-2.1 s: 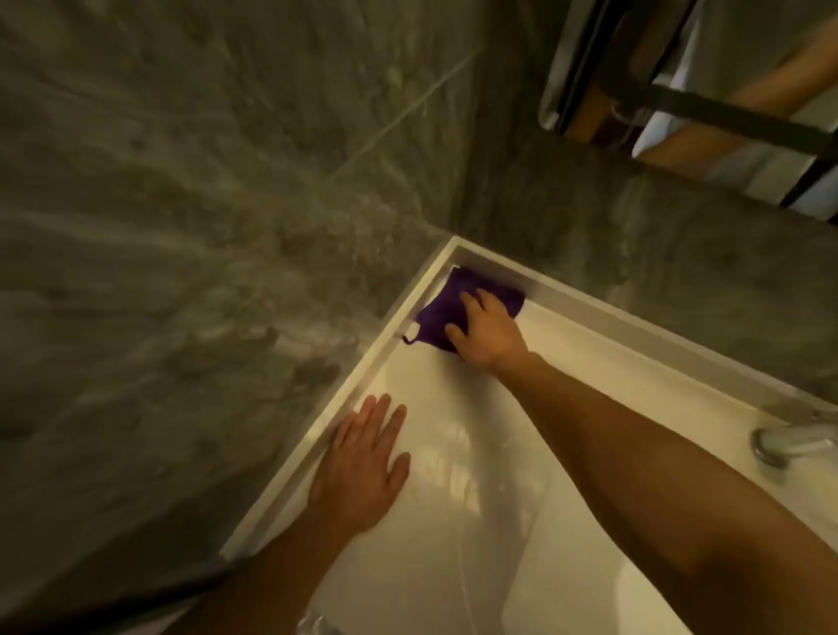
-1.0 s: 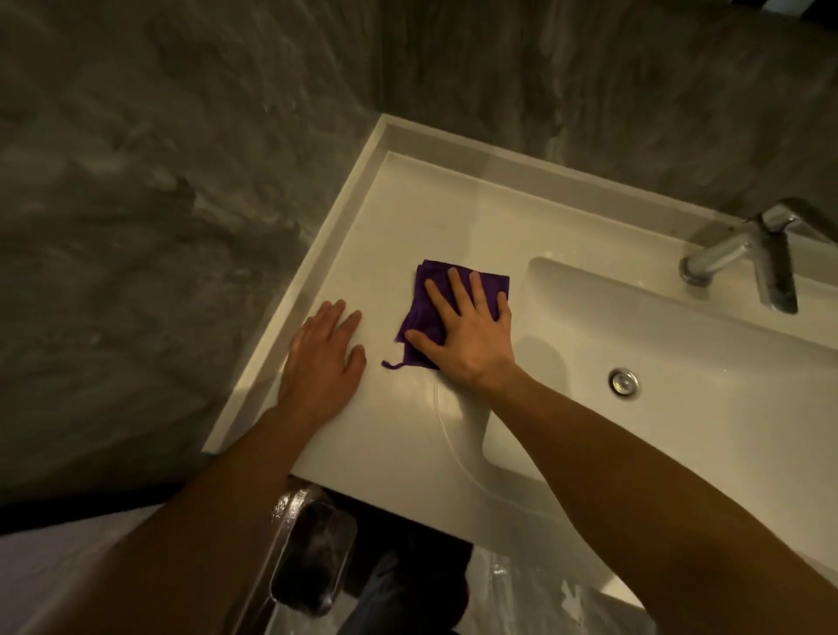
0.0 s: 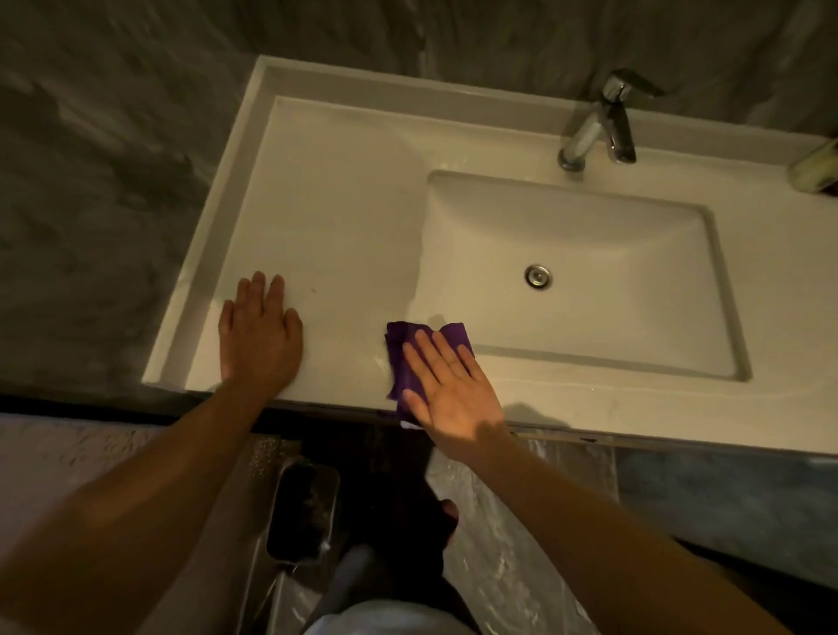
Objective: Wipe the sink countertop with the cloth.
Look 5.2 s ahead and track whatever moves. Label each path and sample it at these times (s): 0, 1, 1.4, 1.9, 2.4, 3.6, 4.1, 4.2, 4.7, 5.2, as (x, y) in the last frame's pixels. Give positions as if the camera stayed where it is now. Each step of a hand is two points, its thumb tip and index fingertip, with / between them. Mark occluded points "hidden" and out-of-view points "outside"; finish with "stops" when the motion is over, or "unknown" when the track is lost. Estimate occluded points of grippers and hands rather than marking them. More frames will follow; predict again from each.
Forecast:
purple cloth: (426, 367) (537, 367) (600, 391) (749, 403) (675, 394) (805, 374) outside outside (834, 313) (795, 253)
left hand: (289, 312)/(272, 280) (441, 364)/(431, 339) (496, 380)/(489, 362) (574, 380)/(551, 367) (573, 381)/(549, 367) (694, 389)/(665, 380) (700, 386)/(661, 384) (698, 377)/(655, 382) (759, 355)/(725, 326) (793, 356)/(770, 310)
right hand: (411, 389)/(414, 346) (523, 370)/(542, 339) (581, 395)/(597, 359) (743, 401)/(754, 375) (651, 389)/(670, 356) (786, 362)/(834, 356) outside outside (804, 306)/(828, 287) (773, 250)/(788, 228)

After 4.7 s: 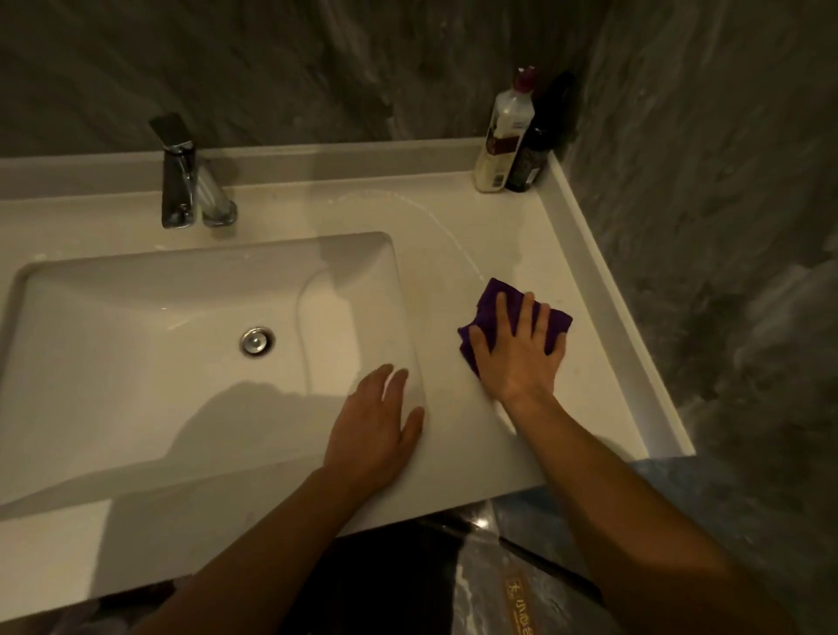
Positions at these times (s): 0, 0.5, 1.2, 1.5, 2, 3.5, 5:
purple cloth: (512, 326) (475, 266) (490, 293) (471, 268) (432, 238) (331, 209) (192, 248)
left hand: (419, 405)/(402, 371) (459, 393)/(438, 343) (455, 391)/(435, 344) (452, 390)/(430, 348) (359, 339)/(349, 324) (138, 233)/(106, 206) outside
right hand: (478, 327)/(507, 296) (447, 270)/(467, 240) (474, 286)/(487, 262) (441, 271)/(462, 242) (425, 220)/(440, 204) (313, 205)/(329, 183) (178, 254)/(201, 224)

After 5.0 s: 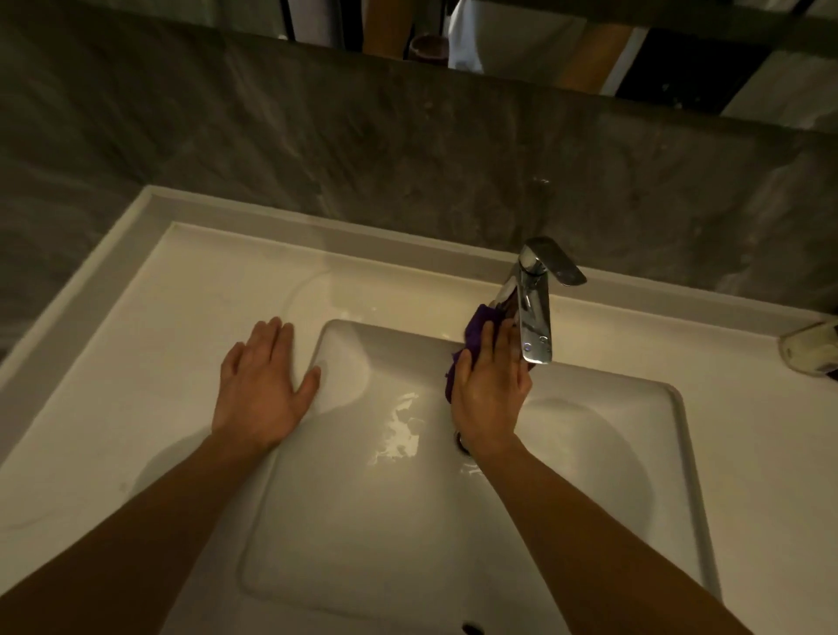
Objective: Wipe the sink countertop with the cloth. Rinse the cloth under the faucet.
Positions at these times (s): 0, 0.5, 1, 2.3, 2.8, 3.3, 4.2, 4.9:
purple cloth: (481, 347) (420, 320) (404, 300) (312, 288) (282, 356) (335, 486) (502, 431) (494, 438)
left hand: (313, 366)/(284, 328) (307, 362)/(285, 327) (298, 361)/(286, 330) (233, 346)/(231, 317) (221, 348)/(225, 314) (280, 418)/(287, 401) (475, 405)/(492, 392) (482, 409)/(500, 408)
right hand: (470, 351)/(493, 324) (399, 316)/(409, 290) (375, 293)/(394, 267) (300, 268)/(310, 252) (258, 373)/(265, 336) (336, 462)/(323, 432) (565, 280)/(586, 249) (608, 319)/(601, 313)

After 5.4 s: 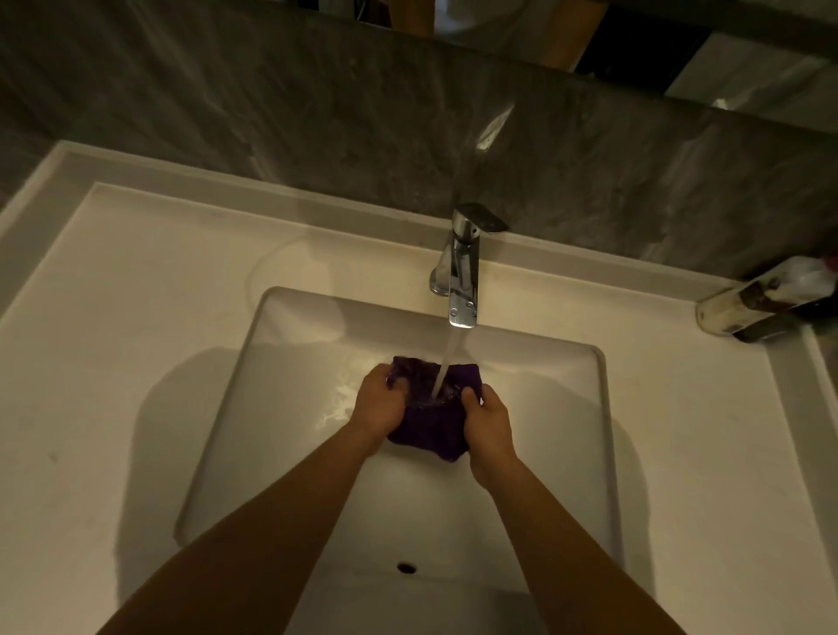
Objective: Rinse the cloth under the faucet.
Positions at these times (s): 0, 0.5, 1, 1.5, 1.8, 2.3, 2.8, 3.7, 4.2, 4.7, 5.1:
purple cloth: (435, 407) (442, 409) (431, 400) (434, 420) (425, 411) (428, 413) (432, 414) (439, 422) (443, 407) (437, 425) (427, 394)
left hand: (401, 386)/(411, 378) (466, 351)/(449, 376) (404, 352)/(411, 359) (464, 338)/(449, 356) (412, 337)/(419, 368) (461, 357)/(452, 364) (421, 336)/(427, 368) (437, 340)/(437, 365) (425, 355)/(423, 378) (455, 342)/(448, 362) (416, 332)/(411, 363)
right hand: (467, 393)/(455, 383) (446, 357)/(420, 367) (454, 394)/(454, 376) (433, 357)/(412, 366) (434, 359)/(423, 380) (448, 365)/(432, 371) (424, 371)/(408, 387) (439, 366)/(416, 386) (464, 381)/(452, 379) (430, 361)/(411, 374) (444, 360)/(441, 368)

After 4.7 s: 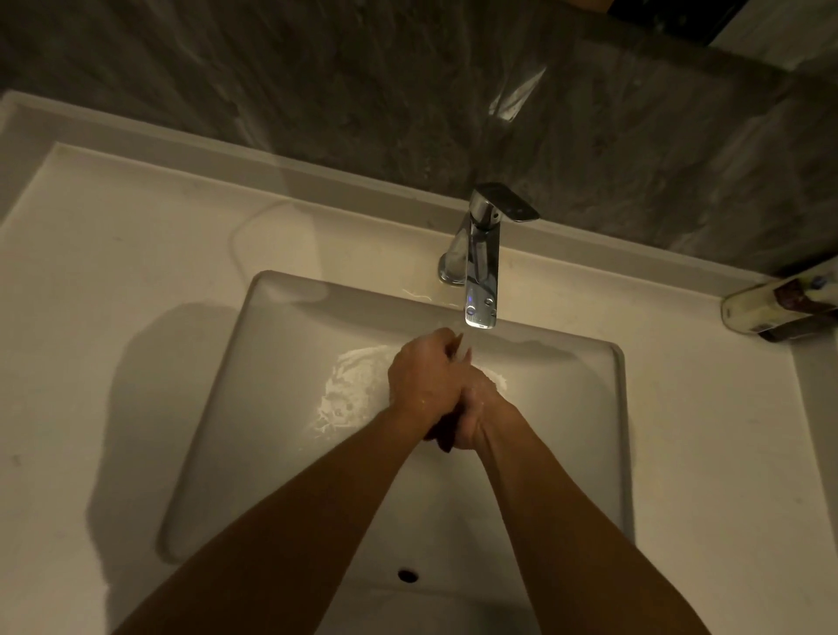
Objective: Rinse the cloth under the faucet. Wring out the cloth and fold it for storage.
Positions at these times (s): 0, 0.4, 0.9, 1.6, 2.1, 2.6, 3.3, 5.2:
purple cloth: (444, 427) (433, 392) (436, 397) (441, 403) (454, 395) (448, 397) (487, 412) (496, 436)
left hand: (466, 337)/(457, 359) (422, 323)/(416, 356) (483, 340)/(466, 355) (444, 352)/(449, 377) (449, 365)/(457, 360) (434, 362)/(459, 368) (443, 436)/(460, 413) (535, 470)/(511, 469)
right hand: (438, 356)/(416, 370) (452, 356)/(449, 364) (466, 359)/(446, 369) (469, 370)/(469, 360) (541, 298)/(555, 239) (513, 313)/(537, 242) (512, 380)/(474, 355) (497, 345)/(494, 381)

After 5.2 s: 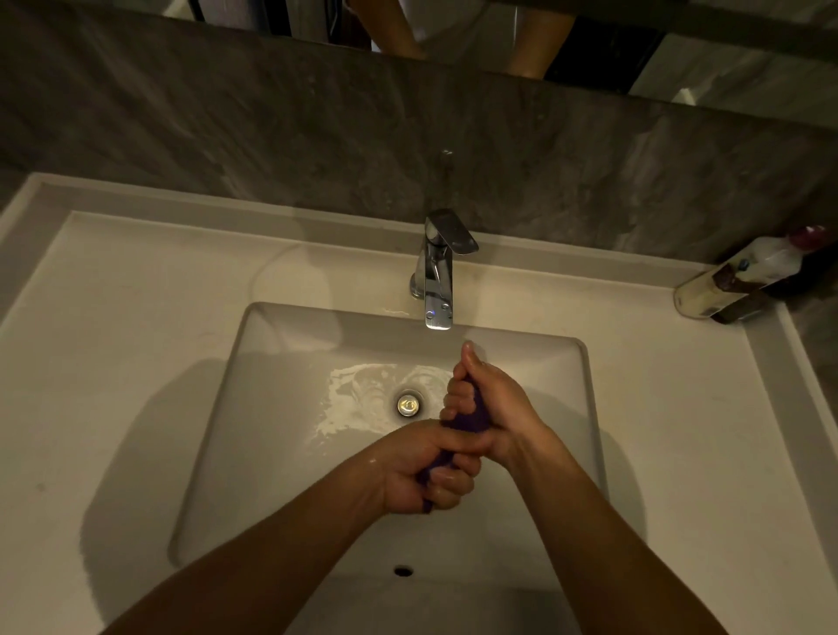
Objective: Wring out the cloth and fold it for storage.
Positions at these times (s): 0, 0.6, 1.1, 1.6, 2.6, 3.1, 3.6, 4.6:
purple cloth: (462, 424) (451, 432) (468, 425) (457, 421) (422, 418) (355, 440) (181, 359) (110, 267)
left hand: (496, 448)/(475, 451) (470, 473)/(458, 460) unknown
right hand: (459, 345)/(458, 376) (443, 376)/(453, 390) (483, 350)/(453, 339) (450, 372)/(460, 381) (441, 384)/(428, 377) (366, 416)/(356, 406) (241, 328)/(231, 323) (124, 270)/(142, 234)

